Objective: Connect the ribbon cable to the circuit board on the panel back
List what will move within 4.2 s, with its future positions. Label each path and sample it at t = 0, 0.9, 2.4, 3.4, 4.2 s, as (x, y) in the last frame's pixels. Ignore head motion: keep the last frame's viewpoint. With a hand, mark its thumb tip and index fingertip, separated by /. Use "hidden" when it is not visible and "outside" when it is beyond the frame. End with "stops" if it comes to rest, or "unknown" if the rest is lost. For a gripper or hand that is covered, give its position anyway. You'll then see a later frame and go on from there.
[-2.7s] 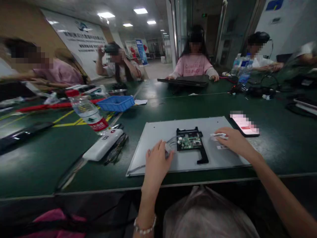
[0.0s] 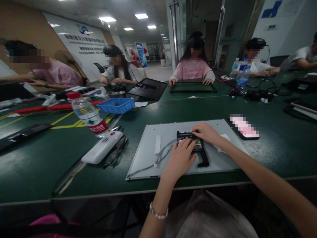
right hand: (194, 133)/(191, 134) (183, 133)/(180, 134) (206, 141)/(202, 137) (214, 139)/(212, 137) (198, 127)/(195, 128)

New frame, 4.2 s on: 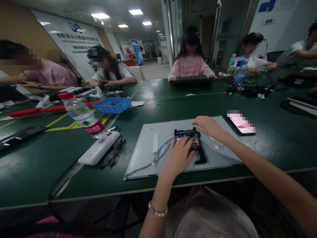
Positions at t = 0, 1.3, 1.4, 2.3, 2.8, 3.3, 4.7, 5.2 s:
short white tape strip: (193, 126) (203, 126) (203, 126) (178, 130) stops
right hand: (196, 125)/(193, 126) (206, 130)/(203, 129) (205, 128)/(203, 129) (180, 131)/(179, 132) (208, 128)/(206, 127) (218, 133)/(215, 131) (217, 134)/(214, 130) (217, 135)/(215, 134)

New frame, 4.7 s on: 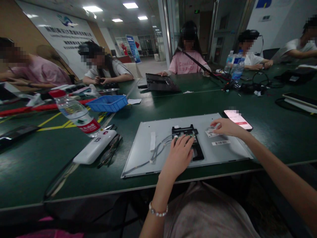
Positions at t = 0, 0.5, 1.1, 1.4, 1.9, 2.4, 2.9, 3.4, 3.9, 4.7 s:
long white tape strip: (153, 141) (153, 141) (153, 141) (153, 141) (153, 141) (153, 141) (154, 142) (155, 140) (160, 143) (159, 147)
white tape strip: (216, 127) (213, 129) (201, 137) (200, 139) (204, 139) (202, 141) (200, 140) stops
left hand: (191, 150)/(196, 140) (191, 151)/(196, 140) (201, 149)/(203, 137) (201, 148)/(201, 143) (198, 145)/(199, 134) (151, 139)/(152, 129) (153, 141)/(157, 136) (149, 135)/(151, 137) (154, 138)/(155, 140) (155, 149)/(158, 146)
right hand: (214, 131)/(211, 127) (213, 132)/(212, 132) (203, 140)/(200, 139) (201, 140)/(199, 140) (206, 142)/(201, 138) (208, 143)/(203, 141) (204, 143)/(199, 141) (202, 143)/(198, 143) (208, 146)/(202, 142) (171, 157)/(165, 153)

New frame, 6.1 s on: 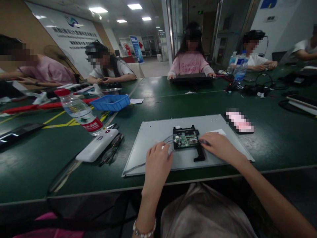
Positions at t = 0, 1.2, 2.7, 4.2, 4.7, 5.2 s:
long white tape strip: (163, 148) hidden (157, 133) stops
short white tape strip: (178, 127) (178, 127) (201, 127) stops
white tape strip: (201, 141) (211, 134) (211, 134) hidden hidden hidden
left hand: (170, 153)/(170, 148) (173, 133)/(176, 129) (197, 126)/(198, 125) (183, 149)/(180, 129) stops
right hand: (203, 144)/(199, 142) (215, 136)/(213, 136) (217, 137)/(212, 135) (205, 132)/(202, 130) (205, 129)/(203, 130) (206, 129)/(203, 130)

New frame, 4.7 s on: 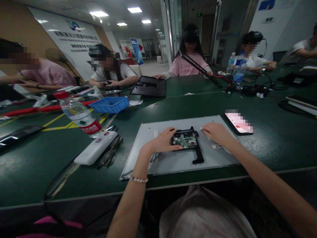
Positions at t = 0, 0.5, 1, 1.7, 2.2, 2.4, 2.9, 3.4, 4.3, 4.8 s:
short white tape strip: (202, 129) (202, 129) (202, 130) (177, 129) stops
white tape strip: hidden hidden hidden (217, 134) (217, 134) (217, 134) (212, 136) (200, 141) stops
left hand: (182, 149)/(178, 130) (181, 149)/(179, 131) (181, 149)/(179, 131) (182, 150)/(177, 128) (182, 149)/(178, 127) (183, 149)/(178, 126) (182, 139)/(183, 123) (195, 150)/(197, 138) (199, 151)/(201, 145) (174, 142)/(176, 135)
right hand: (205, 130)/(202, 132) (205, 130)/(202, 131) (205, 131)/(202, 131) (179, 130)/(177, 131) (189, 127)/(186, 126) (211, 132)/(207, 129) (215, 135)/(211, 136) (203, 140)/(201, 141) stops

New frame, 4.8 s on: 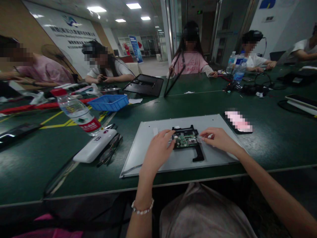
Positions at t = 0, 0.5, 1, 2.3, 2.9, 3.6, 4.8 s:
white tape strip: (200, 139) (209, 132) hidden (200, 121) (197, 117) (201, 126) (202, 125)
left hand: (175, 141)/(176, 133) (157, 140)/(161, 140) (156, 141)/(159, 140) (156, 138)/(159, 134) (166, 138)/(170, 133) (187, 148)/(187, 138) (185, 151)/(184, 139)
right hand: (203, 140)/(200, 138) (208, 132)/(204, 131) (199, 129)/(192, 127) (204, 122)/(202, 122) (201, 122)/(198, 123) (204, 126)/(202, 126) (206, 125)/(203, 126)

